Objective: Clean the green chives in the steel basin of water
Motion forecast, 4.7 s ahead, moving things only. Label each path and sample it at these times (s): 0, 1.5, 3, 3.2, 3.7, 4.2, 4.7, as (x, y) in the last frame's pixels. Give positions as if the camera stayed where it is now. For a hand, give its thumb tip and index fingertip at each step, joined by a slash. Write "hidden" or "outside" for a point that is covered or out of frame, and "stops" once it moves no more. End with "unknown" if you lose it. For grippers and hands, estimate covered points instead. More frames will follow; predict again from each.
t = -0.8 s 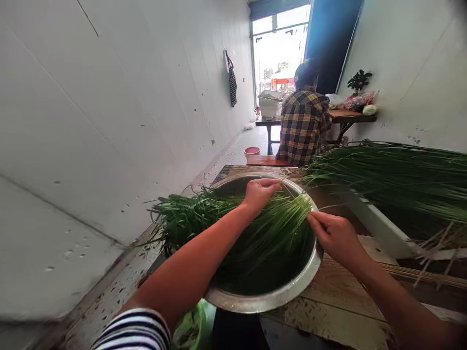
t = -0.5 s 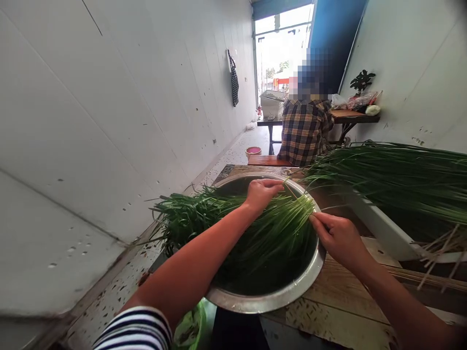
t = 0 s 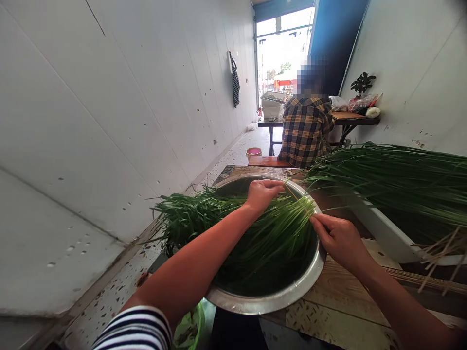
left hand: (286, 188)/(285, 183) (293, 196)/(296, 194) (286, 189)/(288, 187) stops
right hand: (310, 220)/(312, 232) (313, 218)/(318, 235) (312, 221)/(321, 237) (312, 221)/(323, 237) (312, 221)/(318, 236) stops

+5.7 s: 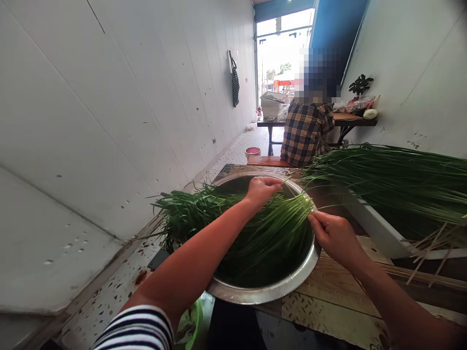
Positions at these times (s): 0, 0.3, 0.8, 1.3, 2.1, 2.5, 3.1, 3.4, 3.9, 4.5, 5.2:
left hand: (281, 186)/(284, 183) (281, 186)/(284, 183) (283, 187)/(284, 183) (287, 192)/(290, 189) (271, 198)/(271, 197) (282, 187)/(284, 187) (283, 185)/(284, 186) (283, 186)/(285, 184) (289, 198)/(294, 199) (276, 205)/(273, 208) (270, 183)/(273, 180)

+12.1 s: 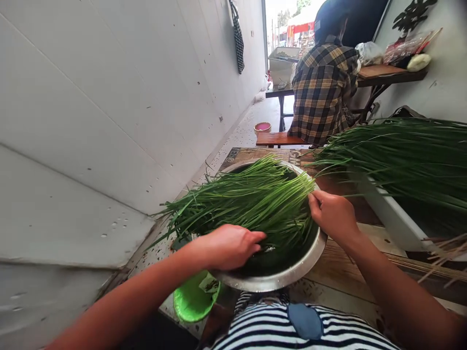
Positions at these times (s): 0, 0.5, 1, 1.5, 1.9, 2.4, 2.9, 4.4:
bunch of green chives on a bamboo skewer: (281, 204) (284, 213) (288, 212) stops
left hand: (263, 248)/(265, 240) (275, 189)/(277, 190) (287, 180)/(289, 179) (291, 173)/(291, 175) (292, 174)/(292, 176) (293, 174)/(293, 177) (293, 174)/(293, 177) (299, 191)/(302, 192)
right hand: (310, 196)/(313, 207) (314, 207)/(317, 218) (318, 213)/(311, 217) (317, 217)/(312, 217) (318, 217)/(311, 218) (317, 216)/(312, 220) (317, 216)/(314, 225) (318, 217)/(315, 227)

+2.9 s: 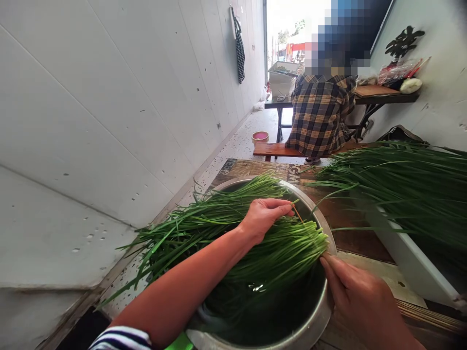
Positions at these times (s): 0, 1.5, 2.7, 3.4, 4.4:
left hand: (297, 205)/(295, 206) (303, 228)/(306, 227) (295, 207)/(295, 205) stops

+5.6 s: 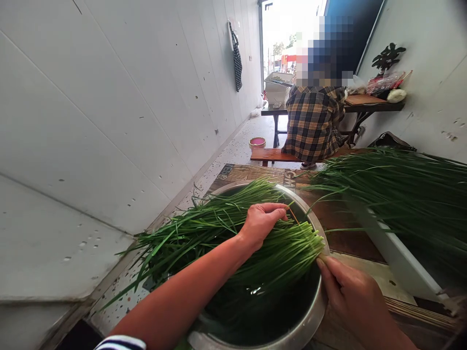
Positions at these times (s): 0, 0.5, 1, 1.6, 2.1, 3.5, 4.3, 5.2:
left hand: (289, 209)/(291, 213) (290, 207)/(291, 211) (289, 208)/(291, 210) (289, 209)/(291, 208) (267, 200)/(274, 202) (285, 206)/(289, 203) (292, 208)/(291, 207) (292, 209)/(292, 209)

